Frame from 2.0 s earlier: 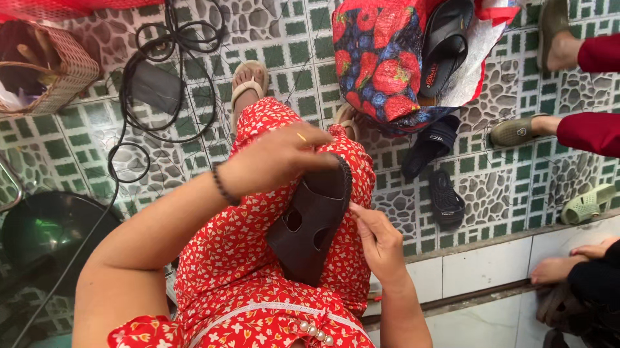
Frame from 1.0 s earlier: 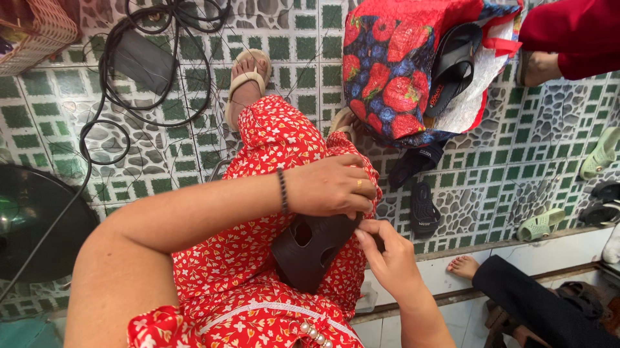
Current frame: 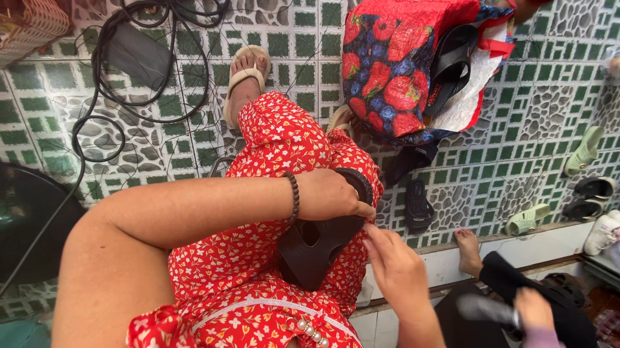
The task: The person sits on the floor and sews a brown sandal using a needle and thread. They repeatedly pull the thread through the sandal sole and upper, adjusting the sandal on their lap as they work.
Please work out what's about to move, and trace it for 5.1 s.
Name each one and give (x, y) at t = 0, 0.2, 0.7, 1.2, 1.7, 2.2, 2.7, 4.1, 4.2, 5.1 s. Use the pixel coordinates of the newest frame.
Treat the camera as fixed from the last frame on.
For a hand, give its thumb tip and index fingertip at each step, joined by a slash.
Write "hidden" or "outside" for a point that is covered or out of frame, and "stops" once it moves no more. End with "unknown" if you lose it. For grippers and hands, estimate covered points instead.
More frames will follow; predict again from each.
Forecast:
wooden-handled sewing awl: (373, 238) (436, 259) (386, 259) (380, 235) (459, 269) (371, 256) hidden (373, 241) (377, 250) (429, 266)
left hand: (347, 206)/(371, 213) (352, 207)/(371, 210) (353, 207)/(371, 206) (307, 155)/(321, 148) (325, 206)/(335, 183) (414, 177)/(421, 174) (303, 146)/(310, 136) (348, 210)/(343, 206) (332, 198)/(327, 194) (341, 200)/(371, 201)
right hand: (371, 246)/(369, 228) (427, 255)/(440, 229) (369, 246)/(381, 240) (369, 223)/(386, 208) (456, 257)/(465, 251) (362, 241)/(355, 244) (397, 251)/(389, 239) (359, 241)/(366, 226) (364, 245)/(369, 229) (416, 259)/(420, 253)

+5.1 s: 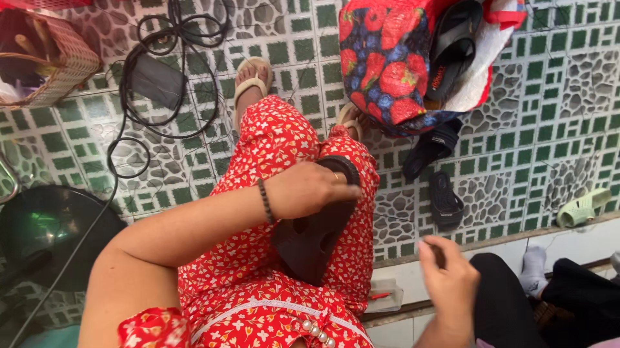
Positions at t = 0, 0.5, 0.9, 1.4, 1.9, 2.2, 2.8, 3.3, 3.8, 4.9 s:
dark brown sandal: (312, 230) (315, 223) (311, 218) (315, 226) (316, 219) (316, 219) (317, 226) (323, 217) (325, 221) (321, 230)
wooden-handled sewing awl: (437, 255) (409, 253) (415, 257) (374, 230) (359, 237) (368, 235) (392, 230) (387, 202) (399, 215) (399, 215)
left hand: (330, 189)/(360, 187) (344, 197)/(358, 178) (220, 107)/(222, 104) (335, 204)/(331, 199) (363, 142)/(371, 137) (289, 126)/(275, 125) (362, 200)/(367, 192) (369, 186)/(372, 185) (333, 188)/(325, 187) (328, 252)/(324, 242)
right hand: (421, 249)/(426, 242) (382, 237)/(384, 231) (419, 232)/(423, 220) (362, 220)/(364, 208) (385, 213)/(369, 213) (405, 235)/(396, 226) (375, 224)/(366, 210) (370, 203)/(374, 203) unknown

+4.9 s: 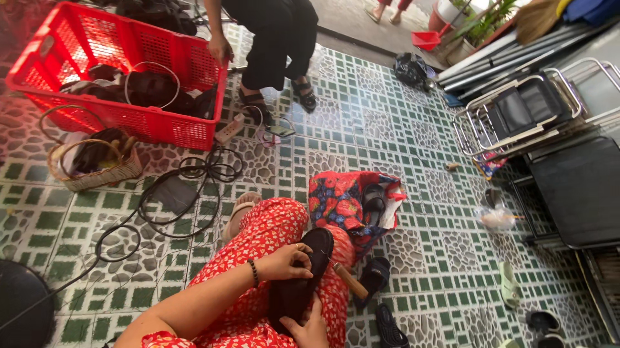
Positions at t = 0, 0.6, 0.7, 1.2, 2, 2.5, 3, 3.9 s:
dark brown sandal: (298, 285) (301, 272) (301, 274) (303, 271) (302, 269) (303, 267) (304, 269) (302, 276)
wooden-handled sewing awl: (350, 280) (330, 275) (323, 270) (326, 277) (328, 273) (329, 281) (340, 294) (360, 317)
left hand: (311, 276)/(307, 273) (284, 225)/(290, 218) (303, 260)/(312, 228) (276, 269)/(272, 262) (298, 249)/(299, 247) (319, 245)/(320, 242) (323, 252)/(324, 243) (324, 251)/(335, 245)
right hand: (283, 318)/(311, 292) (331, 273)/(337, 258) (325, 269)/(329, 256) (330, 269)/(329, 261) (329, 264)/(327, 257) (328, 270)/(329, 261) (344, 274)/(342, 264) (346, 301)/(351, 289)

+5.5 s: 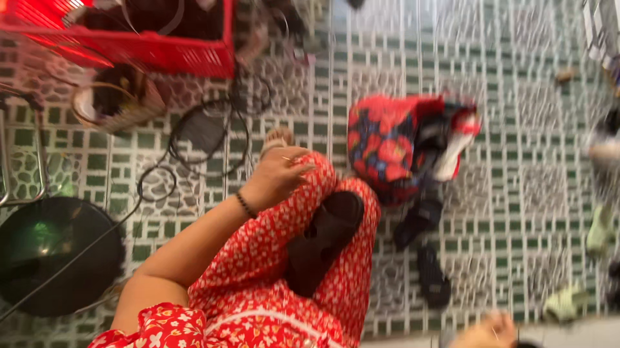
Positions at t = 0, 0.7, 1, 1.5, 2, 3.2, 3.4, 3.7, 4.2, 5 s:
wooden-handled sewing awl: hidden (373, 264) (369, 260) (361, 256) (359, 247) (370, 246) (366, 245) (368, 246) (367, 246) (417, 285)
thin dark thread: hidden (383, 216) (382, 217) (380, 181) (345, 223) (339, 217) (336, 216) (339, 215) (342, 217) hidden
left hand: (315, 177)/(316, 167) (382, 213)/(392, 213) (380, 210)/(391, 212) (378, 177)/(385, 178) (338, 234)/(340, 216) (318, 207)/(317, 208) (316, 204)/(316, 209) (319, 211)/(331, 202) (322, 238)/(326, 236) (346, 208)/(367, 213)
right hand: (497, 318)/(504, 318) (359, 258)/(353, 252) (352, 252)/(353, 254) (380, 240)/(371, 240) (357, 249)/(355, 234) (355, 243)/(360, 231) (356, 240)/(359, 228) (357, 241)/(359, 228) (354, 242)/(359, 227) (400, 273)/(401, 268)

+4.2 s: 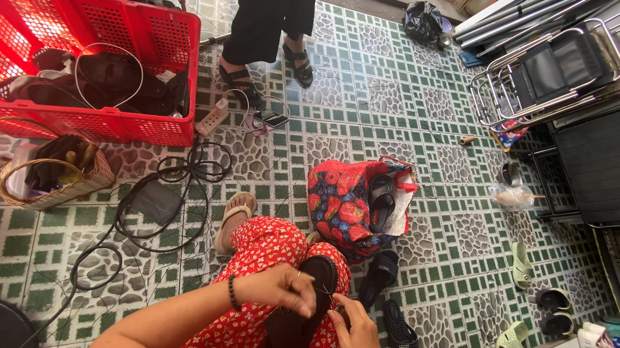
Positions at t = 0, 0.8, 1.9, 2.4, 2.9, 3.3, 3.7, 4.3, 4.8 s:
wooden-handled sewing awl: (343, 314) outside outside (360, 326) (367, 320) (344, 310) (353, 316) (350, 311) (344, 316)
thin dark thread: (324, 291) hidden hidden hidden (347, 284) hidden hidden hidden (330, 295)
left hand: (307, 316)/(310, 313) (320, 277)/(341, 280) (224, 223)/(227, 207) (336, 284)/(340, 294) (328, 245)/(332, 250) (325, 273)/(335, 265) (335, 288)/(338, 283) (322, 288)/(333, 259) (319, 293)/(326, 292)
right hand: (331, 311)/(333, 295) (377, 338)/(377, 332) outside (342, 316)/(338, 313) (380, 310)/(366, 304) (340, 312)/(337, 296) (345, 312)/(337, 298) (340, 309)/(339, 300) (336, 313)/(338, 300)

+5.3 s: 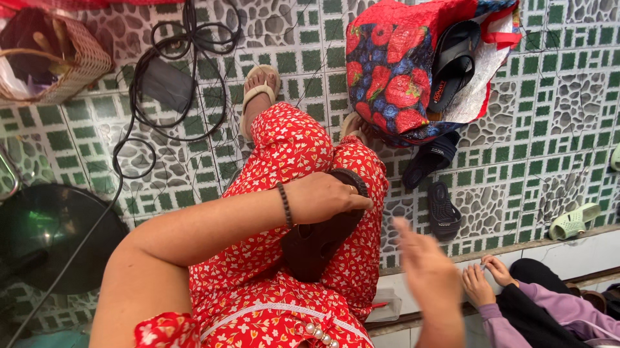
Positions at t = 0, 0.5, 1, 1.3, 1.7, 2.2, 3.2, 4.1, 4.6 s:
wooden-handled sewing awl: (385, 242) (395, 245) (379, 234) (477, 289) (382, 244) (359, 243) (387, 237) (379, 227) (382, 235)
thin dark thread: hidden hidden hidden hidden hidden (410, 118) hidden (357, 207) hidden
left hand: (348, 203)/(370, 203) (348, 198)/(374, 198) (318, 174)/(342, 168) (186, 107)/(191, 91) (369, 229)/(368, 229) (418, 126)/(421, 119) (360, 204)/(374, 188) (348, 196)/(344, 195) (355, 213)/(359, 203)
right hand: (397, 247)/(400, 219) (373, 234)/(381, 221) (361, 224)/(386, 206) (528, 282)/(509, 281) (365, 233)/(369, 220) (375, 219)/(362, 220) (376, 227)/(370, 213) (372, 236)/(370, 214) (371, 231)/(372, 215)

